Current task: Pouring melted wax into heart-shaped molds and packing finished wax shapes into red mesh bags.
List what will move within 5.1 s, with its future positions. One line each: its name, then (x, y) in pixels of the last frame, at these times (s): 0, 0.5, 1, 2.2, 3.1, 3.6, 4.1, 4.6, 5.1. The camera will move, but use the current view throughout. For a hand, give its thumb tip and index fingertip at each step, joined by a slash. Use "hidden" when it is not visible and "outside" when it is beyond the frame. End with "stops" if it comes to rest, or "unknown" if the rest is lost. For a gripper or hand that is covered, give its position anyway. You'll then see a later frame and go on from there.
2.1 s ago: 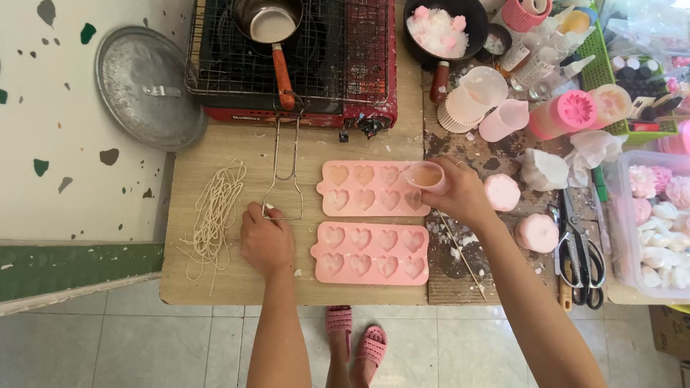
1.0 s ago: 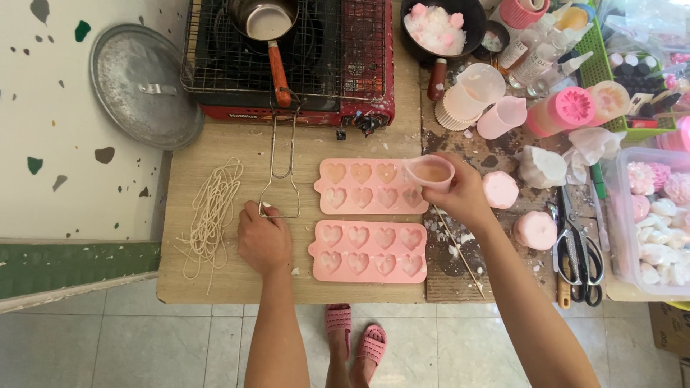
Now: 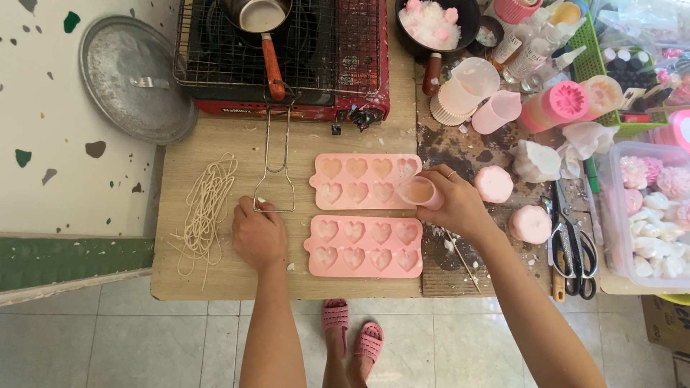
small translucent pink pouring cup: (420, 192) (420, 192) (421, 182) (390, 189) (391, 185) (370, 185) (362, 187) stops
right hand: (419, 209)/(419, 178) (417, 211)/(419, 179) (416, 201)/(417, 169) (394, 206)/(388, 174) (390, 204)/(389, 170) (369, 203)/(366, 168) (367, 205)/(358, 172) stops

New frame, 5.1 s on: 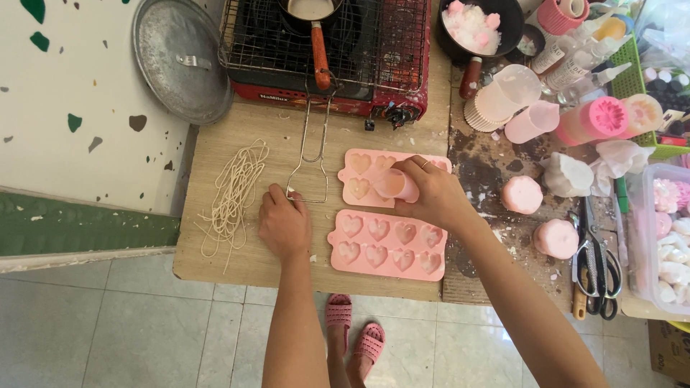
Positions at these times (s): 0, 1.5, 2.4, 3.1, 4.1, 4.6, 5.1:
small translucent pink pouring cup: (395, 184) (381, 222) (396, 215) (410, 229) (408, 229) (410, 228) (432, 235)
right hand: (399, 202)/(395, 170) (386, 242)/(379, 206) (395, 235)/(392, 199) (412, 249)/(407, 212) (412, 249)/(405, 213) (413, 248)/(407, 212) (432, 254)/(435, 218)

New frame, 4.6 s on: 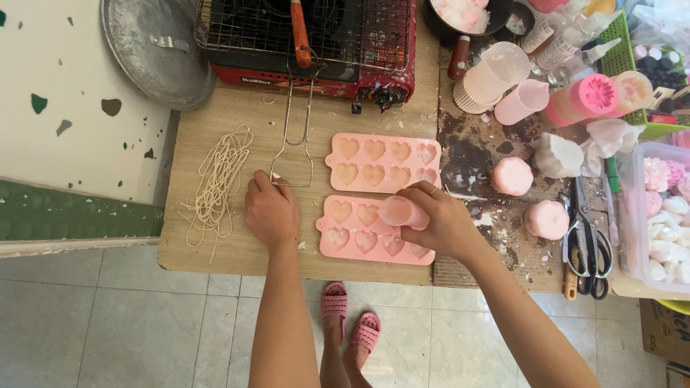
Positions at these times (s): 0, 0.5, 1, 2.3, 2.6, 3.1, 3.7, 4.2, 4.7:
small translucent pink pouring cup: (402, 212) (424, 218) (425, 224) (430, 220) (423, 222) (425, 220) (428, 217) (481, 135) (480, 117)
left hand: (276, 178)/(267, 183) (275, 177)/(266, 183) (275, 177)/(266, 183) (274, 178)/(266, 183) (274, 177)/(265, 183) (274, 178)/(265, 183) (273, 177)/(265, 183) (270, 177)/(261, 180) (272, 169)/(263, 170)
right hand: (405, 232)/(398, 196) (425, 238)/(426, 201) (427, 241)/(422, 206) (428, 241)/(427, 200) (425, 240)/(416, 204) (432, 240)/(415, 201) (432, 240)/(417, 199) (460, 144)/(503, 118) (335, 60)/(347, 54)

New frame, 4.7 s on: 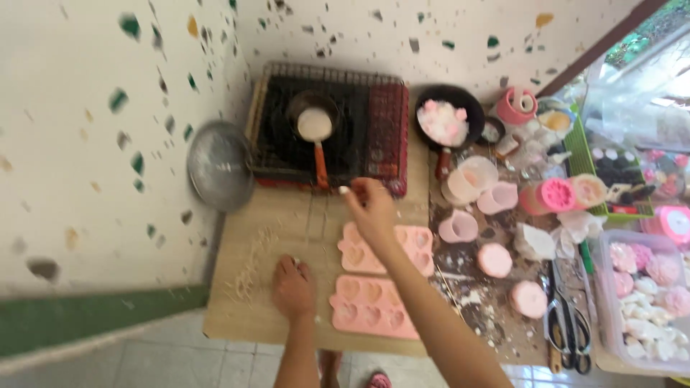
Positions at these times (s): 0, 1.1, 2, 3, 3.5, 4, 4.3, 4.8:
small steel saucepan with wooden handle: (313, 116) (535, 245) (488, 272) (534, 249) (528, 245) (525, 234) (457, 203) (321, 133)
left hand: (299, 263)/(291, 264) (293, 270)/(288, 270) (288, 276)/(284, 277) (273, 321)/(272, 329) (276, 327)/(272, 333) (273, 328)/(271, 332) (271, 329)/(270, 333) (234, 378)/(241, 382)
right hand: (346, 191)/(355, 184) (544, 321)/(523, 310) (513, 355)/(488, 334) (536, 316)/(521, 300) (530, 307)/(517, 293) (529, 296)/(512, 284) (467, 261)/(454, 256) (327, 179)/(316, 177)

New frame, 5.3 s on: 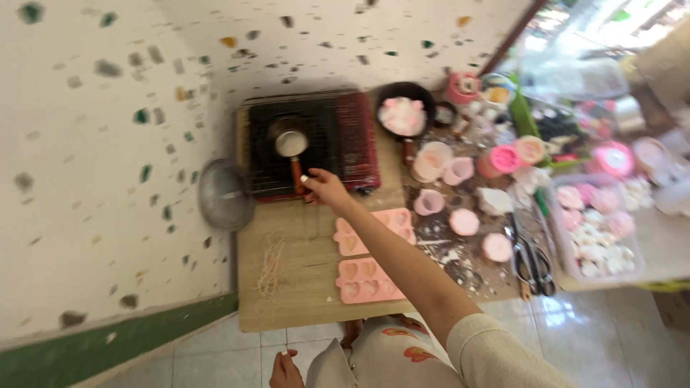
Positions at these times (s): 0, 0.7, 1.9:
small steel saucepan with wooden handle: (288, 137) (321, 134) (321, 134)
left hand: (283, 352)/(295, 356) (455, 275)/(478, 277) (454, 258)/(468, 273)
right hand: (305, 176)/(309, 170) (463, 301)/(462, 272) (560, 266)/(552, 279)

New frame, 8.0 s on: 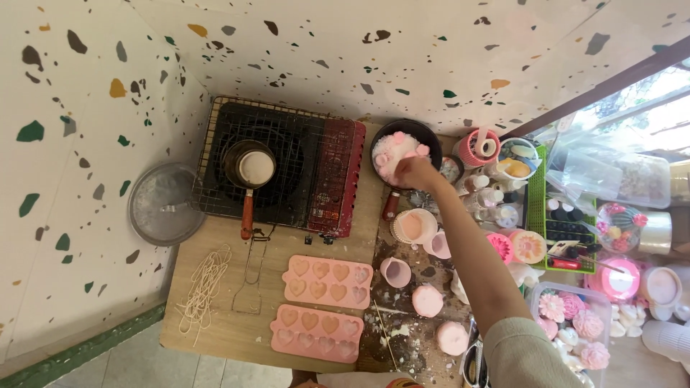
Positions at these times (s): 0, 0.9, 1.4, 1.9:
small steel saucepan with wooden handle: (249, 165) (249, 165) (249, 165) (253, 149)
right hand: (402, 174)/(397, 172) (408, 156)/(402, 147) (408, 186)/(407, 182) (236, 211)/(248, 215)

